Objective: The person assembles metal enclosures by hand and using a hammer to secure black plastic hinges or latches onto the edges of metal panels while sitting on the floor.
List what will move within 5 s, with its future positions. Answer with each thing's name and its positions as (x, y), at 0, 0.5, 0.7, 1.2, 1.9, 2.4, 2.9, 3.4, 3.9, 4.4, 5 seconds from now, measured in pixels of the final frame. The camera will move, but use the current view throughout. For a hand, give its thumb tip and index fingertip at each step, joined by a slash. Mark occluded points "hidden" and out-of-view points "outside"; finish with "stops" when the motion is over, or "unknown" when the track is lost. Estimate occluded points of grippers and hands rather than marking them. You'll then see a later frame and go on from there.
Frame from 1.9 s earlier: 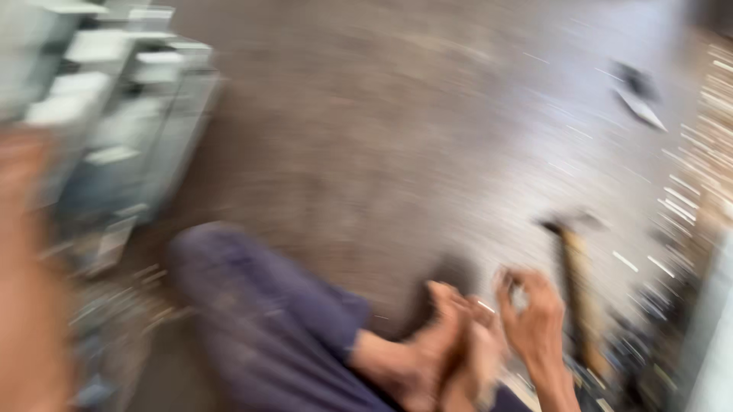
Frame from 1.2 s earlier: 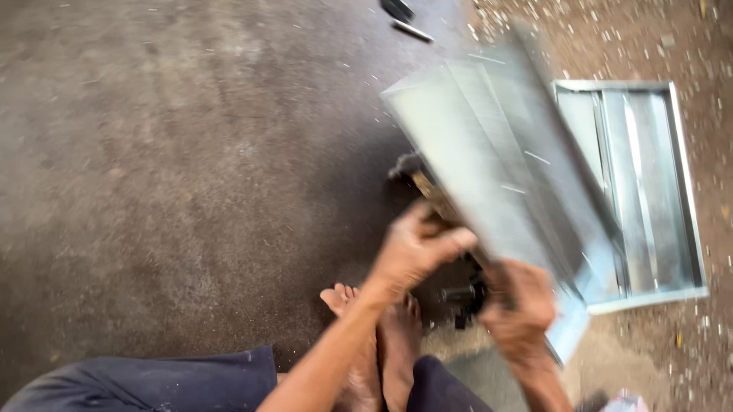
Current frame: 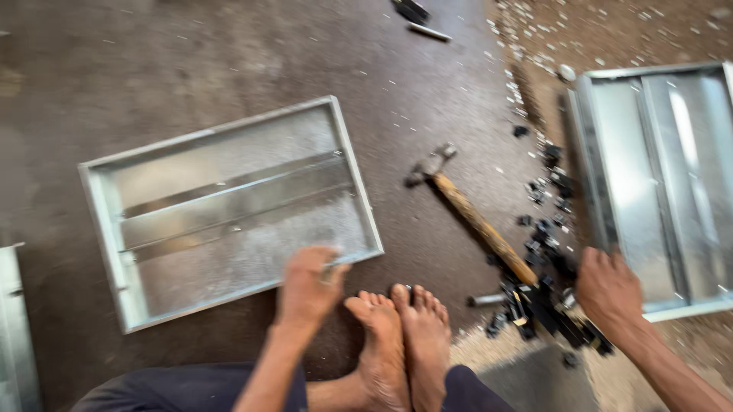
wooden-handled hammer: (472, 220) (472, 220) (472, 220) (472, 220) (472, 220) (472, 220) (472, 220) (472, 220) (454, 230) (424, 236) (469, 242)
black latch with brass bolt: hidden (467, 252) (438, 283) (333, 241) (338, 246) (354, 224) (359, 220) (361, 217) (363, 215) (365, 215) (361, 201)
left hand: (346, 266)/(338, 251) (435, 276)/(438, 259) (444, 294)/(442, 265) (334, 248)/(330, 222) (334, 259)/(331, 251) (351, 229)/(351, 222) (356, 231)/(349, 219) (360, 226)/(352, 214) (361, 223)/(354, 219) (360, 221)/(353, 222) (382, 124)/(391, 104)
right hand: (585, 265)/(588, 251) (484, 255)/(490, 243) (459, 276)/(461, 270) (522, 151)/(538, 131) (521, 136)/(523, 131) (409, 202)/(404, 198) (371, 233)/(385, 226) (407, 235)/(422, 217) (466, 275)/(471, 288) (436, 273)/(446, 290) (485, 276)/(493, 297)

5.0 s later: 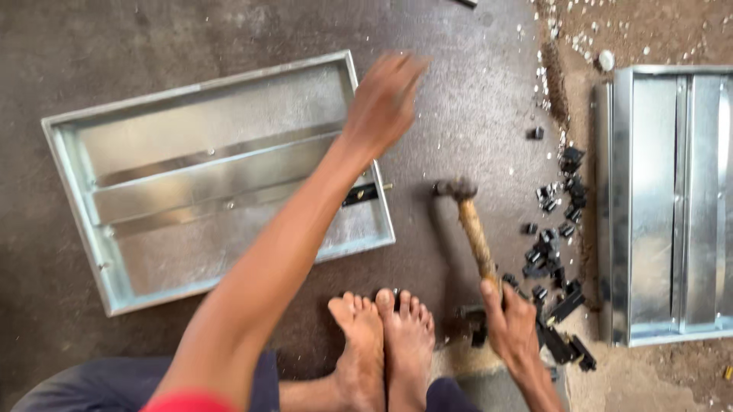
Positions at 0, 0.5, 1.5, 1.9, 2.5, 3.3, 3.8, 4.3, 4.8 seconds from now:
wooden-handled hammer: (475, 238) (481, 245) (627, 224) (516, 231) (517, 251) (508, 206) (605, 249) (468, 269) (487, 294)
black latch with brass bolt: (361, 193) (361, 193) (361, 193) (361, 193) (361, 193) (361, 193) (361, 193) (361, 193) (373, 182)
thin steel punch: (467, 2) (437, 64) (383, 175) (379, 171) (504, 247) stops
thick steel cylinder punch: (471, 311) (471, 311) (471, 311) (471, 311) (429, 248) (371, 161) (372, 152) (396, 208) (451, 275)
right hand: (488, 283)/(490, 301) (493, 287)/(494, 304) (540, 312)/(510, 305) (488, 303)/(485, 309) (519, 299)/(514, 327) (508, 302)/(492, 311) (513, 291)/(491, 289) (480, 325)/(492, 337) (578, 161)/(579, 159)

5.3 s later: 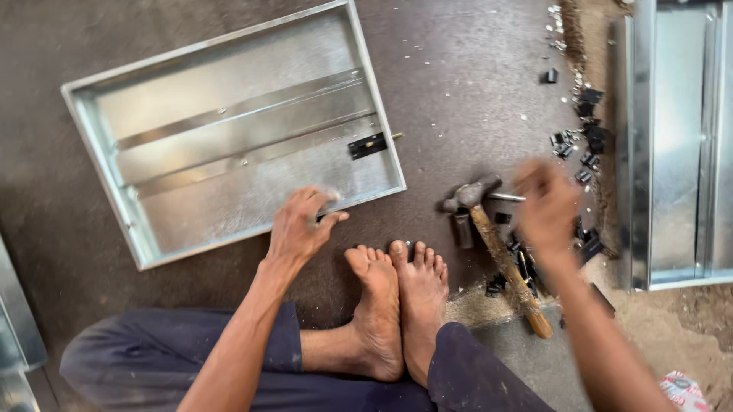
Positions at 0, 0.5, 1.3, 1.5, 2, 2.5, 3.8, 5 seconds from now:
galvanized metal tray panel: (238, 135) (207, 145) (230, 142) (229, 138) (228, 139) (226, 143) (235, 136) (116, 214)
wooden-handled hammer: (499, 254) (499, 254) (454, 212) (409, 189) (410, 191) (402, 183) (409, 202) (229, 275)
black latch with brass bolt: (368, 145) (349, 93) (365, 128) (365, 128) (365, 128) (365, 128) (365, 124) (282, 231)
left hand: (351, 215)/(335, 199) (320, 176)/(300, 173) (344, 207)/(336, 198) (343, 206)/(336, 196) (341, 202)/(335, 194) (332, 170)/(327, 158) (335, 123)/(324, 109) (178, 260)/(185, 246)
right hand: (526, 168)/(519, 174) (375, 164)/(371, 151) (467, 272)/(471, 266) (433, 246)/(439, 258) (430, 241)/(435, 263) (429, 237)/(434, 259) (438, 247)/(443, 265) (273, 283)/(259, 270)

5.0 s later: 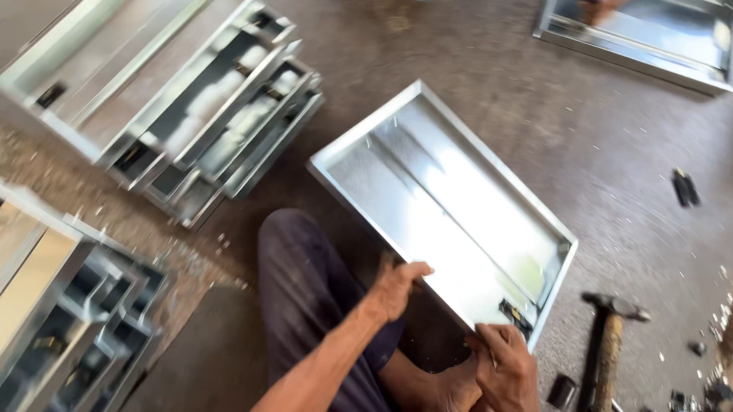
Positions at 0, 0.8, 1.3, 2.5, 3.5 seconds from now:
galvanized metal tray panel: (447, 217) (185, 57) (325, 72) hidden hidden
galvanized metal tray panel: outside outside outside outside (465, 232)
black latch with brass bolt: (515, 317) (214, 93) hidden hidden hidden
left hand: (426, 264)/(420, 256) (116, 80)/(75, 59) (332, 142)/(336, 135) (422, 275)/(417, 277) (482, 337)/(474, 320)
right hand: (470, 338)/(471, 321) (385, 279)/(386, 273) (525, 297)/(535, 289) (515, 361)/(525, 341) outside

